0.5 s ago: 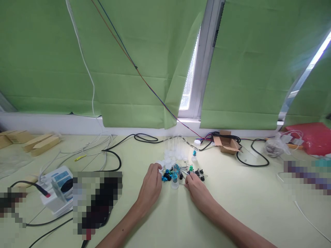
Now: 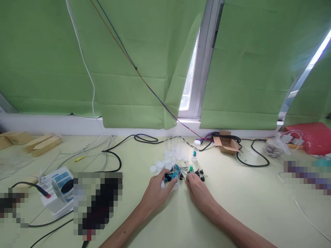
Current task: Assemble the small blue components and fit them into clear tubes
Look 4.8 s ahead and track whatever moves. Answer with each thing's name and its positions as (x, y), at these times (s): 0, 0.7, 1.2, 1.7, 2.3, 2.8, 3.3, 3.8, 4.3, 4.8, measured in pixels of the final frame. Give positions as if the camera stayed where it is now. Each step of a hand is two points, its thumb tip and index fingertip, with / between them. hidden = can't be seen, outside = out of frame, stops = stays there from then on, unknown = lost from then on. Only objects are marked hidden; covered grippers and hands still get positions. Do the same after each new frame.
clear tube with blue component: (175, 179) (175, 183) (168, 179) (166, 180) (171, 179) (173, 181) (174, 183) (174, 184) (175, 186) (179, 188)
white plastic cap: (162, 185) (166, 188) (162, 185) hidden hidden hidden hidden hidden (168, 193) (170, 195)
left hand: (173, 178)/(171, 175) (178, 188)/(178, 181) (170, 181)/(171, 176) (164, 180)/(167, 176) (166, 184)/(169, 179) (168, 185)/(171, 182) (169, 186)/(172, 183) (169, 187)/(172, 183) (176, 190)/(177, 186) (180, 194)/(184, 184)
right hand: (190, 181)/(188, 186) (189, 178)/(185, 182) (193, 176)/(187, 176) (195, 178)/(188, 177) (192, 180)/(185, 177) (190, 182)/(185, 177) (189, 184)/(185, 180) (189, 183)/(185, 180) (182, 192)/(181, 180) (181, 193)/(180, 184)

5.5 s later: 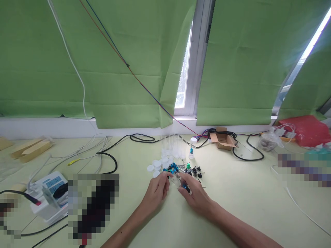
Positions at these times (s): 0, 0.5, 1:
left hand: (167, 175)/(174, 177) (162, 172)/(171, 178) (167, 176)/(174, 185)
right hand: (181, 187)/(177, 178) (176, 194)/(171, 184) (175, 196)/(171, 188)

